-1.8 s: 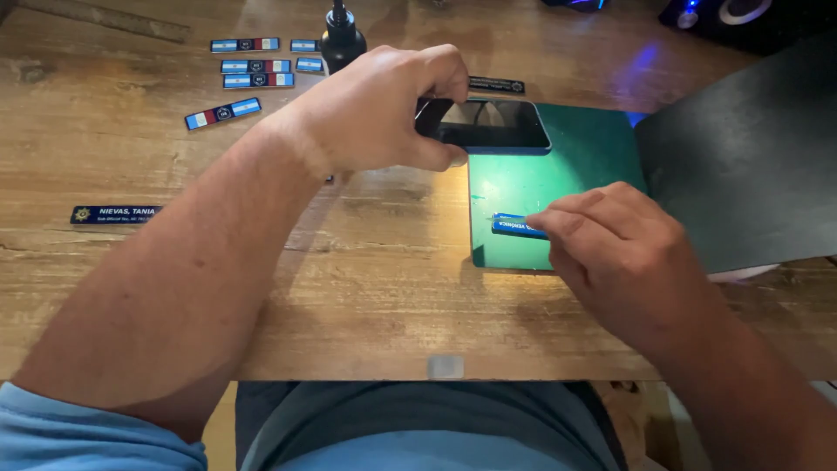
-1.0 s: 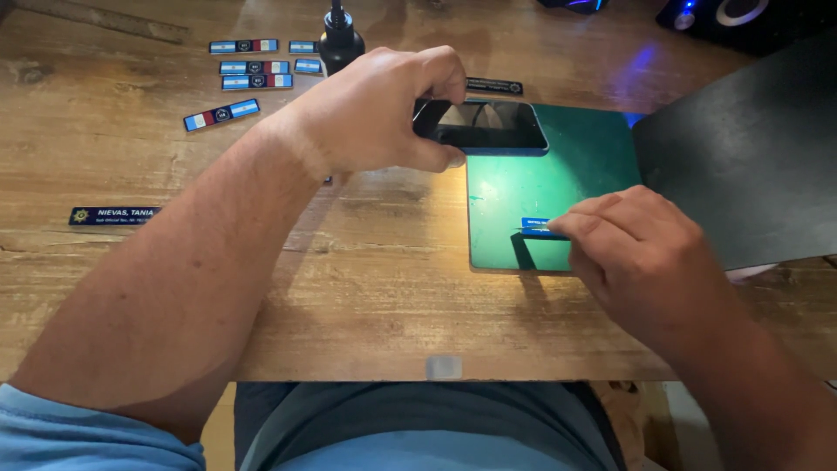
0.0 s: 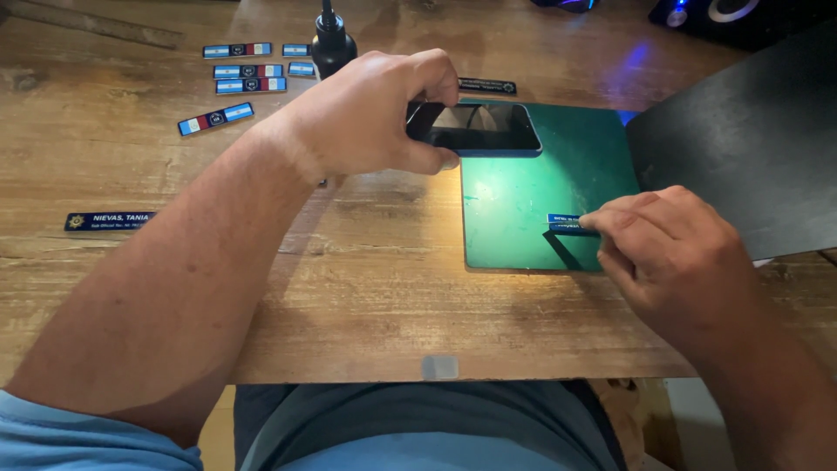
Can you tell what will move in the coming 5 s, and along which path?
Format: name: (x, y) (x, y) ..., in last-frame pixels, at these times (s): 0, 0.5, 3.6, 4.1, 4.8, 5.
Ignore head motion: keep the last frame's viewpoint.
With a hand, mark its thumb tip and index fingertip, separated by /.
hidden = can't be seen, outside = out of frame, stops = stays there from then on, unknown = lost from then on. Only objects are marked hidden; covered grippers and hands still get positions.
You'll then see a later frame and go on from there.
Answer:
black smartphone: (473, 128) (473, 129) hidden outside stops
thin metal strip: (568, 226) (569, 226) (610, 265) stops
blue, white and red flag badge: hidden hidden (275, 175) (275, 175) (302, 205) (331, 242)
right hand: (612, 232)/(588, 224) (610, 231)/(589, 221) (641, 292)/(655, 291) (640, 296)/(644, 289) (635, 295)/(649, 291) (639, 294)/(654, 292)

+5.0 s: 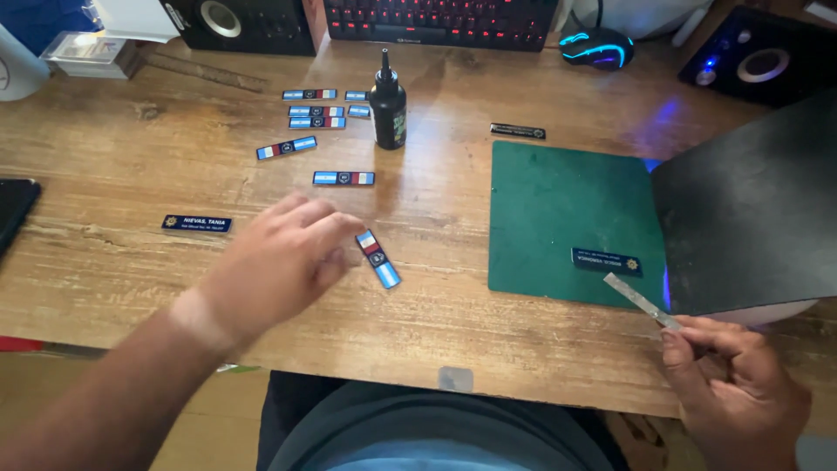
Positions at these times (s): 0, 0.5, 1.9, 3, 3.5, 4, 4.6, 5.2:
thin metal strip: (641, 301) (640, 301) (644, 309) (644, 308) (637, 314) (638, 311) (658, 300) (649, 304)
navy name tag reading Nievas, Tania: (196, 222) (196, 222) (207, 243) (446, 221) (542, 211) (545, 214) (545, 210) (540, 219)
blue, white and red flag badge: (378, 259) (377, 265) (291, 191) stops
left hand: (352, 253)/(362, 235) (365, 271)/(391, 234) (207, 259)/(214, 208) (423, 238)/(422, 217) (526, 225)/(524, 202) (533, 204)/(532, 189) (514, 230)/(541, 184) (509, 222)/(543, 192)
right hand: (668, 335)/(684, 334) (666, 338)/(683, 335) (673, 344)/(688, 344) (673, 347)/(689, 344) (670, 351)/(678, 349) (670, 348)/(683, 346) (683, 337)/(706, 338) (673, 341)/(692, 343)

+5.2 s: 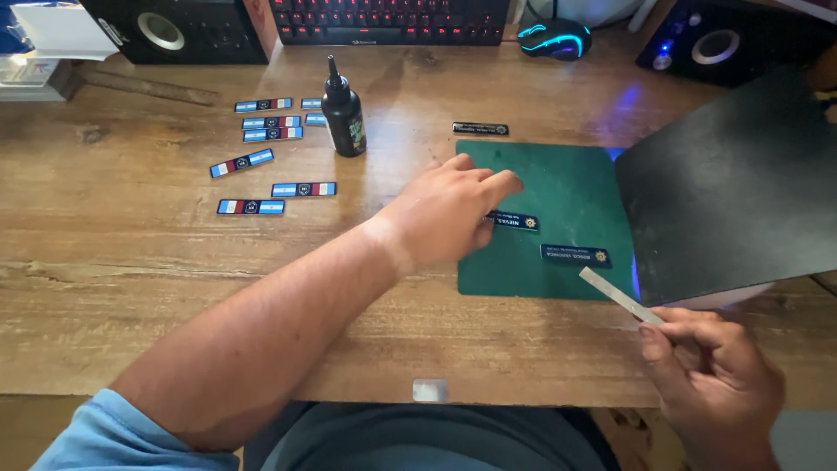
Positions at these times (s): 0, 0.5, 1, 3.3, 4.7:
thin metal strip: (621, 297) (618, 301) (611, 294) (639, 268) (480, 136)
left hand: (478, 224)/(509, 192) (490, 238)/(503, 215) (221, 242)/(190, 207) (529, 421)/(566, 374) (450, 152)/(456, 158)
right hand: (647, 333)/(664, 333) (643, 333)/(660, 335) (642, 331)/(648, 323) (662, 326)/(646, 304) (573, 343)/(588, 296)

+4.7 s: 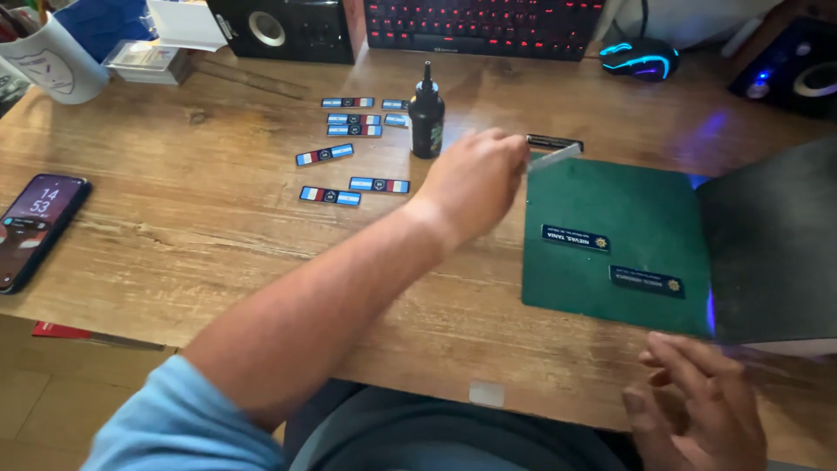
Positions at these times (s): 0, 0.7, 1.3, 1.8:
thin metal strip: (552, 158) (537, 161) (526, 161) (526, 161)
left hand: (513, 169)/(518, 176) (524, 170)/(517, 157) (534, 140)/(538, 133) (322, 106)/(314, 80)
right hand: (626, 386)/(648, 338) (624, 391)/(633, 349) stops

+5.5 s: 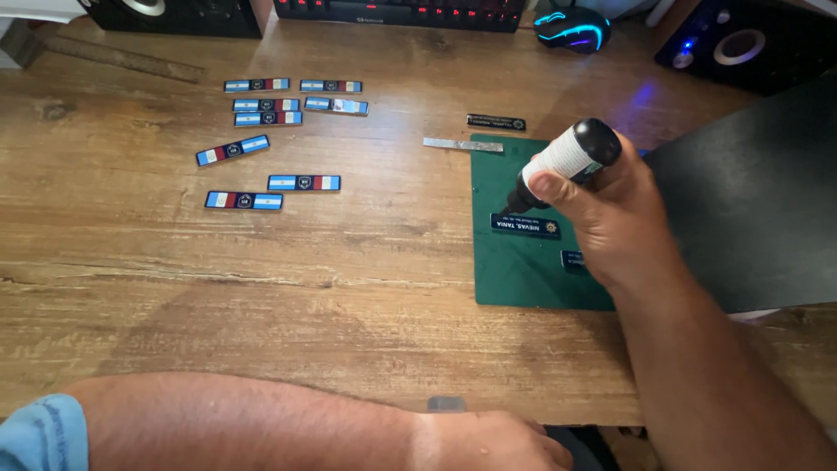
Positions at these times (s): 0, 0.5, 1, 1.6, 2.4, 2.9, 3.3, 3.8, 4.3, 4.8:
black nozzle bottle: (565, 162) (562, 163) (562, 163) (568, 164) (572, 163) (575, 162) (576, 163) (580, 163) stops
right hand: (538, 179)/(562, 153) (533, 180)/(559, 152) (530, 181)/(558, 152) (535, 182)/(568, 146) (538, 180)/(569, 148) (539, 179)/(571, 148) (541, 179)/(573, 148) (544, 176)/(576, 147) stops

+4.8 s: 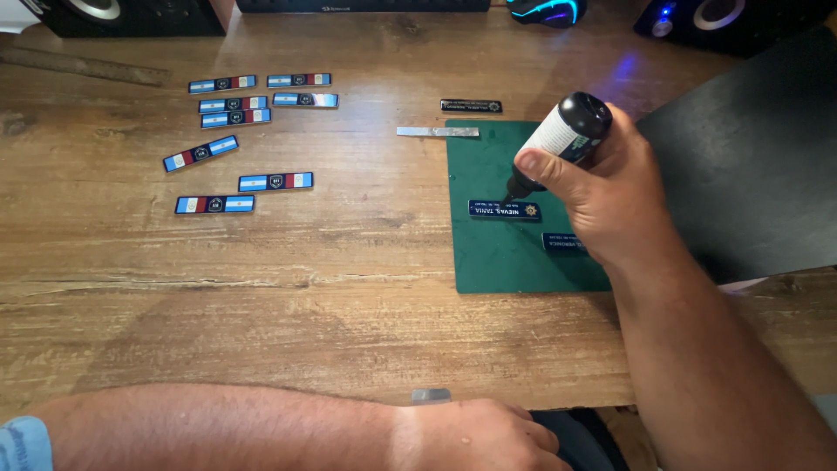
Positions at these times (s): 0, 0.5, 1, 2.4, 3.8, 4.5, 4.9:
black nozzle bottle: (561, 140) (562, 140) (567, 138) (574, 137) (584, 137) stops
right hand: (522, 156)/(556, 127) (525, 156)/(557, 123) (527, 154)/(562, 120) (535, 151)/(569, 119) (540, 146)/(575, 124) (544, 143)/(583, 118) (546, 141)/(587, 121)

